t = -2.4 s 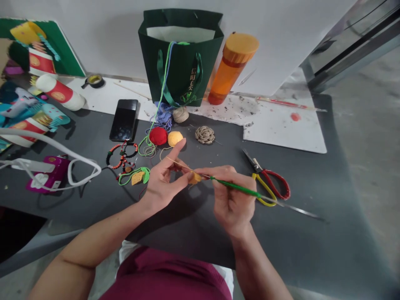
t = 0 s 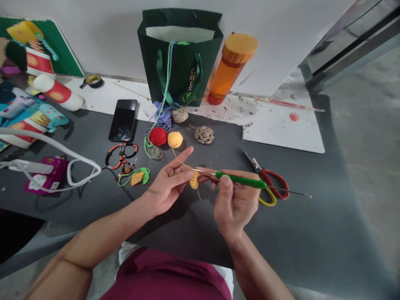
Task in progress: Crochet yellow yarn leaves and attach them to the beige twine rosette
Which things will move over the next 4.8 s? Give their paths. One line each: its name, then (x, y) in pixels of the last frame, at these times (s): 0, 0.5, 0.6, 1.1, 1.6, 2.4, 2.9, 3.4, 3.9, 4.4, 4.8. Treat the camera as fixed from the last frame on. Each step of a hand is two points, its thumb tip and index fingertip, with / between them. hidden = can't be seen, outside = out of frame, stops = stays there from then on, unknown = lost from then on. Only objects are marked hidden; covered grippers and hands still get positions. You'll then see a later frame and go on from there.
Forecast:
green-handled crochet hook: (241, 180) (229, 176) (229, 178) (236, 178) (222, 173) (224, 176) (217, 178) (218, 177) (229, 173) (233, 170) (236, 173)
yellow crocheted leaf: (194, 181) (195, 182) (195, 183) (196, 183) (197, 182) (203, 177) (198, 182) (194, 184) (192, 179) stops
left hand: (195, 172)/(194, 150) (198, 176)/(197, 150) (198, 175)/(195, 150) (197, 175)/(196, 151) (202, 183)/(199, 152) (197, 176)/(190, 142) (196, 175)/(191, 142) (198, 179)/(189, 141) (195, 173)/(187, 140) (193, 170)/(188, 142) (193, 169)/(186, 142)
right hand: (221, 176)/(219, 174) (212, 174)/(212, 173) (209, 177)/(209, 176) (218, 175)/(215, 173) (209, 172)/(208, 171) (211, 173)/(214, 173) (205, 175)/(209, 175) (206, 174)/(208, 175) (219, 170)/(217, 171) (225, 167)/(220, 168) (224, 170)/(221, 171)

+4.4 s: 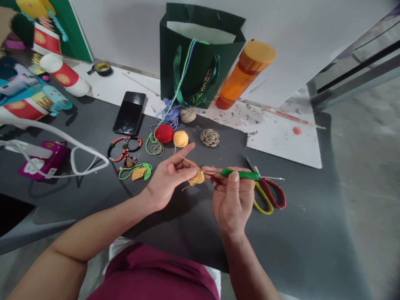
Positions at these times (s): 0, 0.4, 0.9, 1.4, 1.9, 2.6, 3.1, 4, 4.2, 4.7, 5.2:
green-handled crochet hook: (241, 175) (244, 178) (244, 190) (227, 197) (219, 191) (249, 188) (234, 177) (229, 175) (225, 176) stops
yellow crocheted leaf: (197, 178) (196, 178) (197, 176) (198, 177) (199, 178) (202, 183) (204, 183) (203, 183) (203, 184) (207, 182) (206, 182)
left hand: (201, 170)/(196, 142) (201, 169)/(195, 142) (200, 168)/(189, 139) (202, 168)/(187, 139) (202, 171)/(187, 138) (203, 175)/(195, 145) (205, 177)/(201, 146) (205, 178)/(197, 141) (206, 177)/(198, 143) (200, 172)/(201, 147) (205, 176)/(202, 148)
right hand: (233, 171)/(228, 172) (232, 174)/(228, 174) (229, 183)/(225, 178) (212, 186)/(201, 173) (204, 181)/(205, 177) (232, 182)/(227, 179) (223, 172)/(222, 174) (213, 174)/(215, 173) (205, 175)/(210, 175) (210, 173)/(212, 174) (209, 175)/(214, 174)

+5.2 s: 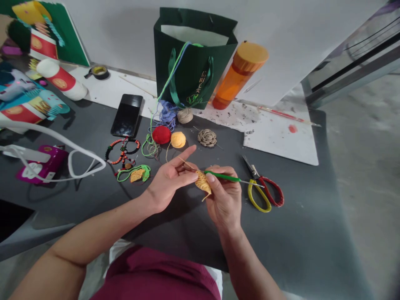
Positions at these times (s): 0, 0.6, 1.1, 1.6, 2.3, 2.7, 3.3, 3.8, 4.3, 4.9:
green-handled crochet hook: (223, 176) (230, 172) (236, 171) (233, 170) (220, 176) (222, 176) (221, 176) (218, 185) (237, 177) (226, 175)
yellow crocheted leaf: (203, 182) (199, 192) (196, 195) (193, 196) (198, 181) (202, 184) stops
left hand: (202, 176)/(198, 148) (201, 182)/(204, 156) (198, 185)/(208, 159) (197, 186)/(212, 162) (205, 181)/(199, 145) (199, 174)/(199, 148) (203, 178)/(194, 142) (202, 177)/(199, 152) (203, 177)/(201, 154) (205, 180)/(204, 156)
right hand: (206, 175)/(211, 174) (217, 172)/(217, 173) (226, 171)/(224, 172) (224, 171)/(222, 173) (204, 174)/(208, 175) (205, 173)/(210, 173) (204, 173)/(209, 174) (202, 177)/(207, 180) (222, 174)/(223, 175) (215, 171)/(215, 173)

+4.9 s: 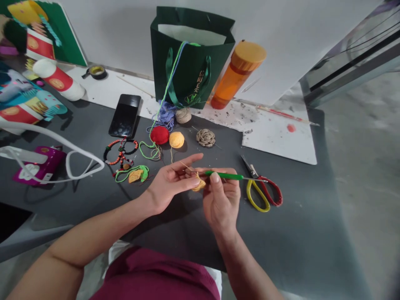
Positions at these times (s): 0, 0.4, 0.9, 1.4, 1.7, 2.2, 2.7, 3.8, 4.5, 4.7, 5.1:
green-handled crochet hook: (224, 175) (225, 189) (229, 190) (221, 197) (223, 197) (224, 192) (231, 172) (216, 190) stops
yellow crocheted leaf: (198, 184) (199, 184) (196, 193) (190, 189) (191, 189) (189, 185) (189, 186) (190, 185) (188, 182) stops
red and yellow scissors: (259, 185) (259, 185) (259, 185) (259, 185) (259, 185) (259, 185) (259, 185) (277, 199) (222, 219) stops
left hand: (203, 180)/(202, 156) (202, 186)/(194, 143) (204, 183)/(200, 152) (199, 176)/(196, 150) (201, 176)/(199, 153) (199, 174)/(196, 151) (201, 176)/(198, 157) (202, 176)/(199, 157) (200, 172)/(196, 152) stops
right hand: (213, 171)/(214, 173) (208, 186)/(215, 186) (210, 186)/(216, 187) (202, 186)/(209, 188) (205, 183)/(207, 186) (208, 179)/(212, 182) (225, 182)/(222, 182) (259, 204)/(262, 179) (236, 212)/(199, 213) stops

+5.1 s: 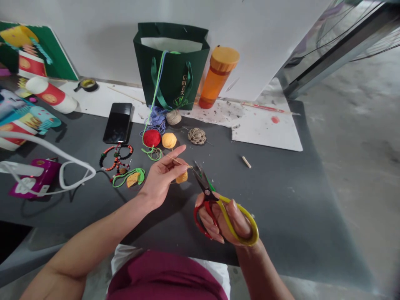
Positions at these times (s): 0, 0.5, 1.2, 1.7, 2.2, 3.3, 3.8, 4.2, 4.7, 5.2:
yellow crocheted leaf: (181, 177) (183, 178) (183, 177) (182, 174) (184, 177) (191, 182) (187, 180) (184, 178) (186, 182) (186, 183)
red and yellow scissors: (217, 208) (216, 207) (217, 208) (218, 208) (218, 208) (214, 212) (214, 212) (245, 199) (255, 187) (253, 189)
left hand: (190, 166)/(186, 147) (193, 168)/(188, 148) (192, 168)/(187, 148) (191, 165)/(185, 147) (193, 168)/(188, 147) (193, 176)/(197, 154) (195, 178)/(198, 156) (194, 172)/(191, 152) (195, 173)/(194, 154) (195, 174)/(194, 155)
right hand: (229, 199)/(197, 207) (226, 197)/(196, 206) (228, 198)/(199, 210) (232, 200)/(201, 210) (229, 198)/(201, 211) (217, 197)/(195, 209) (213, 196)/(198, 213) (228, 185)/(227, 183) (251, 185)/(250, 178) (192, 175)/(198, 174)

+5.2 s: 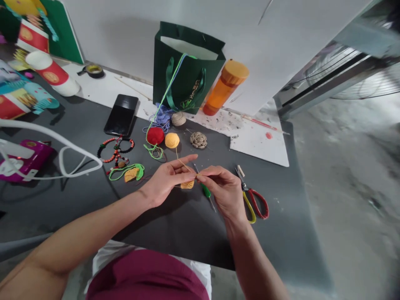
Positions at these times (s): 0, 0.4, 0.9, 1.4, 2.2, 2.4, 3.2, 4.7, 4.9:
yellow crocheted leaf: (188, 182) (188, 180) (191, 182) (191, 187) (193, 179) (191, 175) (194, 175) (172, 178) (174, 178)
yellow crocheted leaf: (131, 174) (131, 174) (131, 174) (131, 174) (131, 174) (131, 174) (131, 174) (166, 189) (167, 187)
left hand: (199, 175)/(198, 157) (197, 170)/(196, 155) (200, 177)/(192, 148) (202, 182)/(187, 144) (199, 175)/(189, 147) (195, 169)/(186, 142) (186, 164)/(191, 149) (170, 182)/(180, 162) (162, 186)/(165, 182)
right hand: (195, 176)/(200, 176) (201, 171)/(203, 176) (206, 170)/(206, 174) (206, 171)/(205, 175) (207, 169)/(200, 174) (185, 179)/(187, 179) (197, 177)/(198, 180) (174, 172)/(176, 177) (177, 173)/(177, 173)

